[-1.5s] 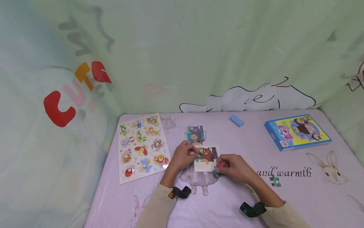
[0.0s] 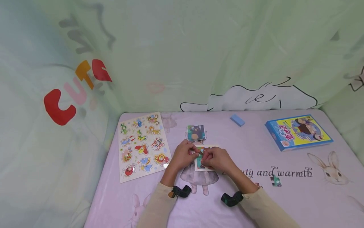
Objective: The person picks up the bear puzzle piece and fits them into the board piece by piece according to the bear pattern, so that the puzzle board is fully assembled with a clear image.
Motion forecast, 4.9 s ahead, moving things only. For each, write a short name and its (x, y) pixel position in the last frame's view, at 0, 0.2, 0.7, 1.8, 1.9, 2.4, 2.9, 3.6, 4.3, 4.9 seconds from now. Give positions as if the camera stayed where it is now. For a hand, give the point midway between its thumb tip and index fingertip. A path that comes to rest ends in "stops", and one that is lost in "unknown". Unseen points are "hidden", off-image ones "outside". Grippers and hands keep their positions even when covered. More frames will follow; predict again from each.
left hand: (206, 153) (207, 155) (207, 155) stops
right hand: (211, 162) (211, 161) (212, 163) (212, 162) (212, 162) (213, 162) (212, 161) (229, 163) (260, 176) (264, 186)

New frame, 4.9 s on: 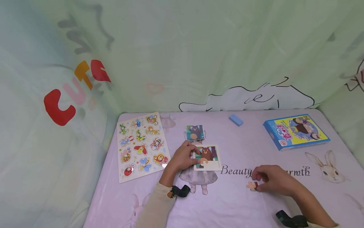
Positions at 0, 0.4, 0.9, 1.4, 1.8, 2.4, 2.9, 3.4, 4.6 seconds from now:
orange and brown jigsaw piece: (253, 186) (250, 184) (250, 182) (250, 180) (248, 175) (239, 169) (224, 164) (209, 162) (207, 163)
right hand: (262, 185) (261, 185) (261, 185) (259, 182) (257, 177) (248, 169) (233, 163) (223, 160) (219, 160)

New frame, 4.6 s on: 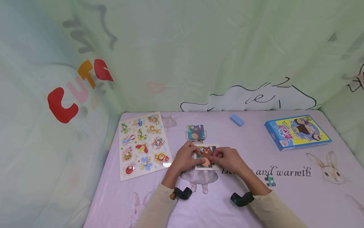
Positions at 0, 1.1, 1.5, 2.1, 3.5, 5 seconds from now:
teal and dark jigsaw piece: (271, 181) (271, 181) (271, 181) hidden (268, 180) (217, 163)
right hand: (220, 160) (220, 163) (219, 163) (241, 172) (275, 178) (227, 160)

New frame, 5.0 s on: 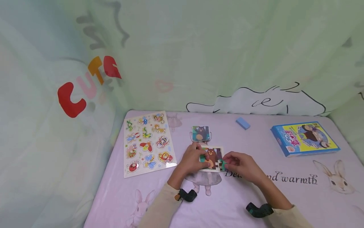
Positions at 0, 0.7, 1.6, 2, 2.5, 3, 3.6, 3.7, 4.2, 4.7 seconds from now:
left hand: (217, 162) (217, 162) (217, 162) (217, 162) (217, 162) (217, 162) (220, 163) (223, 163) stops

